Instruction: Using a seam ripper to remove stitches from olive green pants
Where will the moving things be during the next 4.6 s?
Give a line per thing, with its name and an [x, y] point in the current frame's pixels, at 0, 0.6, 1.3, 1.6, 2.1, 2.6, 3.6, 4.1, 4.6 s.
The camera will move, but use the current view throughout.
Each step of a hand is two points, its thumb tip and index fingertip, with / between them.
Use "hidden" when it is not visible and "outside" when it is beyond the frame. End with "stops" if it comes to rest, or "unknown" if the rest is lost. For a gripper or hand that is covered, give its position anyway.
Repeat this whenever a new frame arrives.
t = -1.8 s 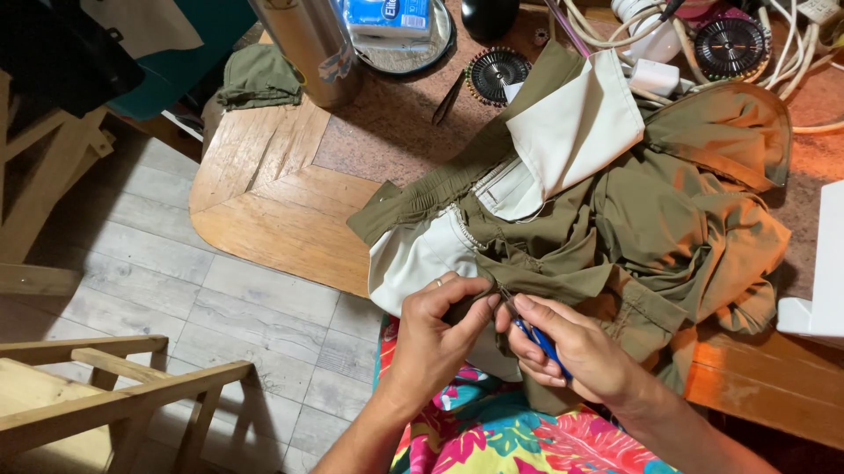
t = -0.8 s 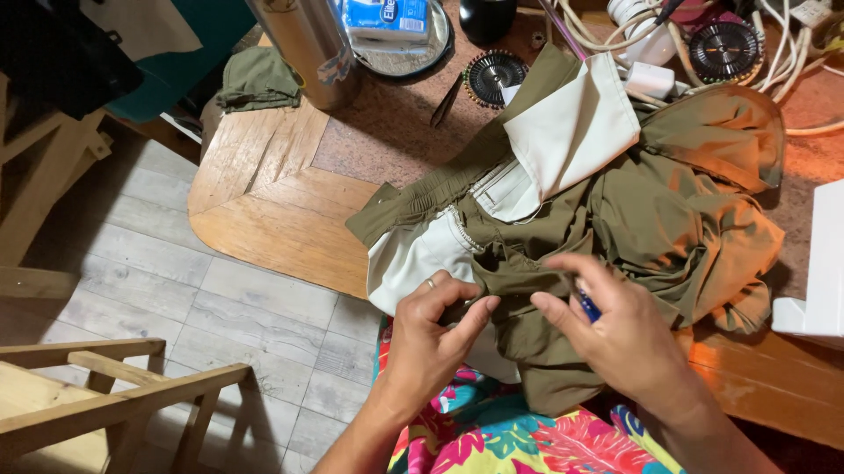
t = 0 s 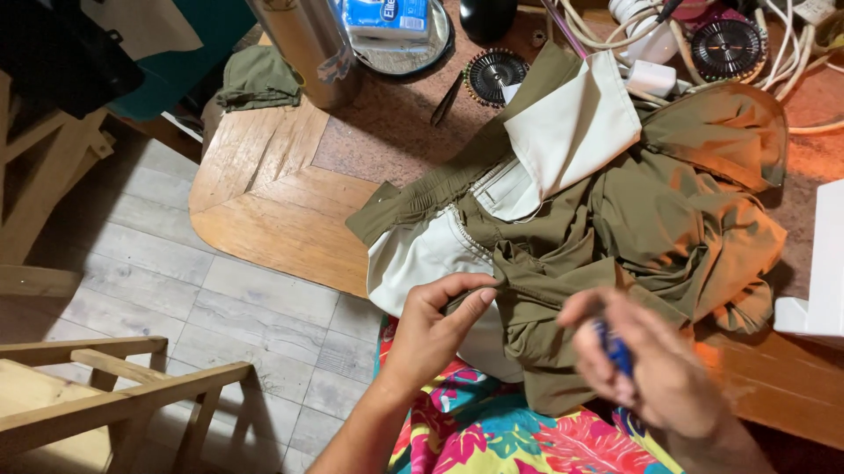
olive green pants with white pockets: [578, 232] [577, 231] [578, 233] [577, 232] [576, 232] [577, 232] [579, 234] [594, 233] [636, 246]
blue-handled thread snips: [613, 348] [536, 337] [534, 333] [532, 332] [536, 337] [577, 324] [600, 340] outside hidden
left hand: [491, 293]/[498, 284] [486, 290]/[498, 280] [489, 293]/[503, 281] [487, 294]/[501, 282] [487, 294]/[499, 282] [500, 297]/[498, 289] [506, 293]/[511, 287] [554, 362]/[549, 347] [618, 432]/[642, 400]
right hand: [612, 309]/[565, 327] [527, 300]/[502, 323] [523, 296]/[506, 323] [519, 297]/[508, 324] [521, 303]/[518, 332] [536, 315]/[557, 319] [534, 346]/[564, 276] [600, 472]/outside outside

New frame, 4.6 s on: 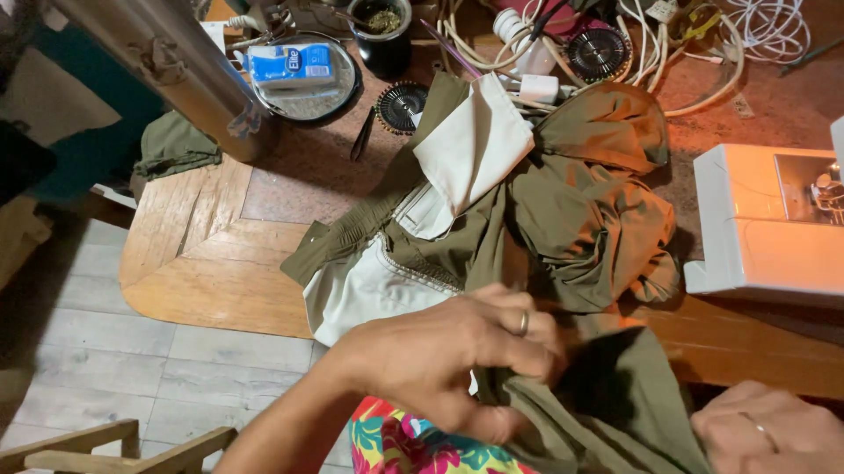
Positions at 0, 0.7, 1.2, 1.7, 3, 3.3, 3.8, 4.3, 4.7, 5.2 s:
olive green pants with white pockets: [514, 250] [519, 250] [548, 368] [494, 270] [470, 254] [472, 255] [484, 242] [478, 246] [471, 251] [469, 251]
blue-handled thread snips: hidden hidden hidden hidden [558, 312] [516, 372] [537, 399] [506, 353] stops
left hand: [513, 427]/[529, 392] [548, 452]/[534, 380] [576, 310]/[552, 297] [478, 402]/[441, 360] [415, 343]/[424, 346] [440, 314]/[428, 349] [491, 298]/[472, 308] [449, 320]/[447, 317] [442, 327]/[442, 321] [441, 330]/[441, 325]
right hand: outside [799, 370]/[811, 399] unknown

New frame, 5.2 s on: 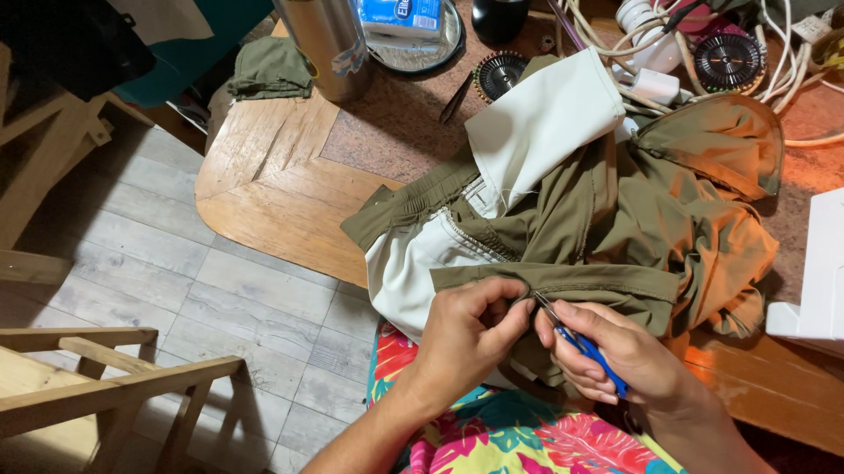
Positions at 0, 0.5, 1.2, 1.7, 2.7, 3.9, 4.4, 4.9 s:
blue-handled thread snips: [580, 344] [575, 342] [600, 301] [590, 345] [578, 346] [576, 346] [577, 374] hidden
right hand: [555, 304]/[546, 345] [553, 306]/[552, 348] [562, 293]/[579, 297] [581, 310]/[554, 326] [551, 305]/[547, 341] [550, 305]/[547, 341] [539, 314]/[543, 342] [539, 318]/[558, 345]

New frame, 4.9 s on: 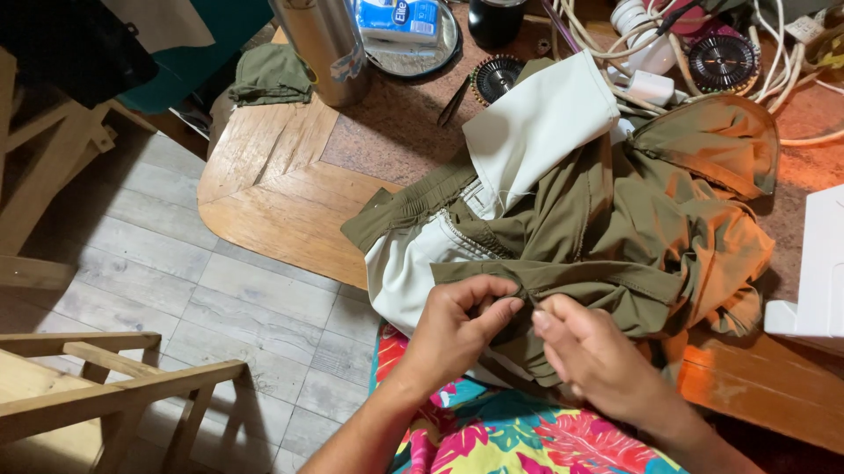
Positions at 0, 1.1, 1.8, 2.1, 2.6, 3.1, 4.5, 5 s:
blue-handled thread snips: hidden [582, 346] [574, 307] [574, 306] [573, 308] [569, 312] [572, 305] [574, 303]
left hand: [519, 303]/[519, 298] [527, 278]/[528, 274] [527, 283]/[530, 272] stops
right hand: [538, 317]/[557, 345] [568, 298]/[542, 308] [556, 279]/[546, 307] [555, 279]/[547, 307] [553, 278]/[546, 307] [547, 279]/[541, 307] [551, 275]/[547, 303] [553, 272]/[549, 299]

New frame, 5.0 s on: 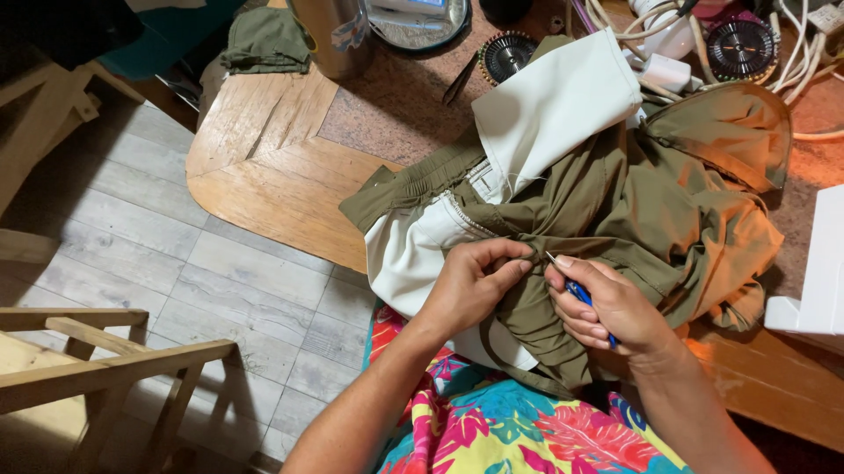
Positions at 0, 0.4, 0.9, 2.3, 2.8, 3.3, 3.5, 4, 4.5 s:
blue-handled thread snips: [579, 294] [577, 297] [575, 296] [606, 256] [578, 308] [571, 302] stops
left hand: [525, 270]/[536, 258] [525, 268]/[534, 257] [527, 270]/[536, 259] [529, 265]/[528, 264] [525, 268]/[517, 266] stops
right hand: [559, 260]/[553, 288] [556, 265]/[551, 295] [553, 264]/[547, 293] [570, 251]/[590, 257] [568, 262]/[541, 291] stops

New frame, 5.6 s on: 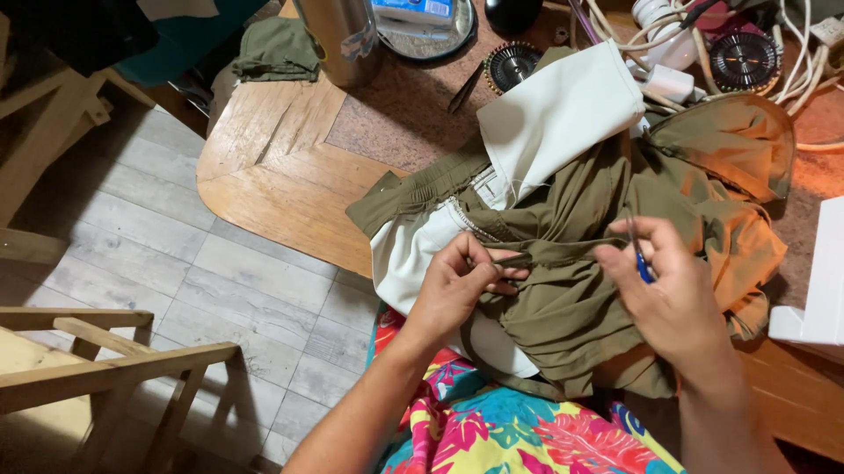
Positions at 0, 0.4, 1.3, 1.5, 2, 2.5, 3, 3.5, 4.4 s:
blue-handled thread snips: [641, 261] [569, 307] [569, 308] [568, 308] [567, 306] [566, 308] [595, 282] [598, 267] [568, 318]
right hand: [606, 251]/[617, 232] [559, 270]/[534, 298] [554, 269]/[537, 302] [553, 268]/[537, 301] [553, 266]/[537, 300] [549, 268]/[535, 302] [570, 278]/[564, 276] [568, 261]/[590, 267] [552, 275]/[539, 307]

